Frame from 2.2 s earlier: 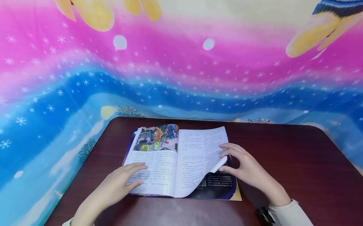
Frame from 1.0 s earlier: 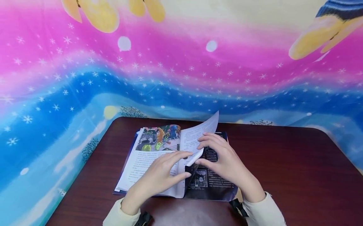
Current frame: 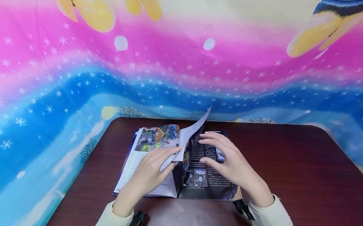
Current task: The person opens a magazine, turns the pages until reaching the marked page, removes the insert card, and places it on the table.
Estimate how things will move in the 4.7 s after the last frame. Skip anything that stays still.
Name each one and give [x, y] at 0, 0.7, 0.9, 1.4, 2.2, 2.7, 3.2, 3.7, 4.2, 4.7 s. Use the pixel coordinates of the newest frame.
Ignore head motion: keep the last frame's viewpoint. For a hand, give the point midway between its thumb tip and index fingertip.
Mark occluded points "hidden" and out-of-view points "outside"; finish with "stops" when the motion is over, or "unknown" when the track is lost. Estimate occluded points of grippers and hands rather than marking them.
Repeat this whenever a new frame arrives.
left hand: [181, 156] [156, 154] [147, 157] [135, 165] [131, 176] [130, 180] stops
right hand: [202, 151] [215, 157] [219, 160] [227, 170] [233, 180] [234, 185] [233, 183] [232, 179] [230, 171] [222, 164]

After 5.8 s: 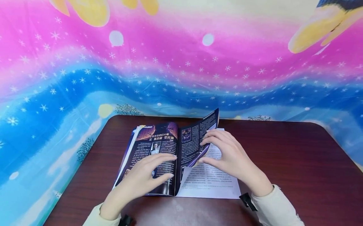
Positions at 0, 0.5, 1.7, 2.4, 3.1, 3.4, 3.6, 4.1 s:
left hand: [176, 167] [190, 166] [163, 164] [138, 167] [127, 173] [131, 179] stops
right hand: [202, 154] [194, 153] [206, 164] [222, 172] [233, 181] stops

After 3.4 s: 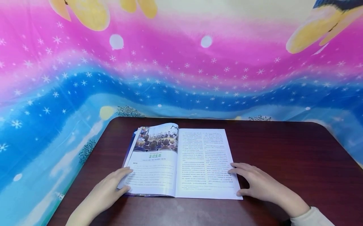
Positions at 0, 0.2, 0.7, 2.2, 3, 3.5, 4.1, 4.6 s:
left hand: [132, 180] [133, 182] [131, 182] [153, 170] [196, 163] [195, 158] [183, 157] [158, 160]
right hand: [235, 184] [235, 185] [234, 184] [221, 158] [205, 151] [201, 150] [206, 145] [216, 150]

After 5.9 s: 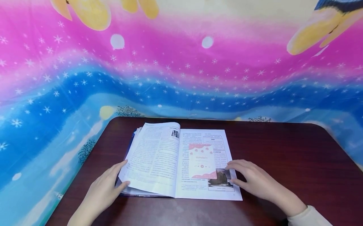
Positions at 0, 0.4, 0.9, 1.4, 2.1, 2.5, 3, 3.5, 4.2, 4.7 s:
pink and white insert card: [202, 161] [202, 161] [202, 161] [202, 161] [202, 161] [202, 161] [202, 161] [201, 162] [211, 156] [240, 158]
left hand: [130, 173] [129, 175] [135, 179] stops
right hand: [230, 177] [233, 183] [233, 185] [233, 182] [223, 160] [213, 148] [206, 146] [204, 148] [218, 140] [242, 141]

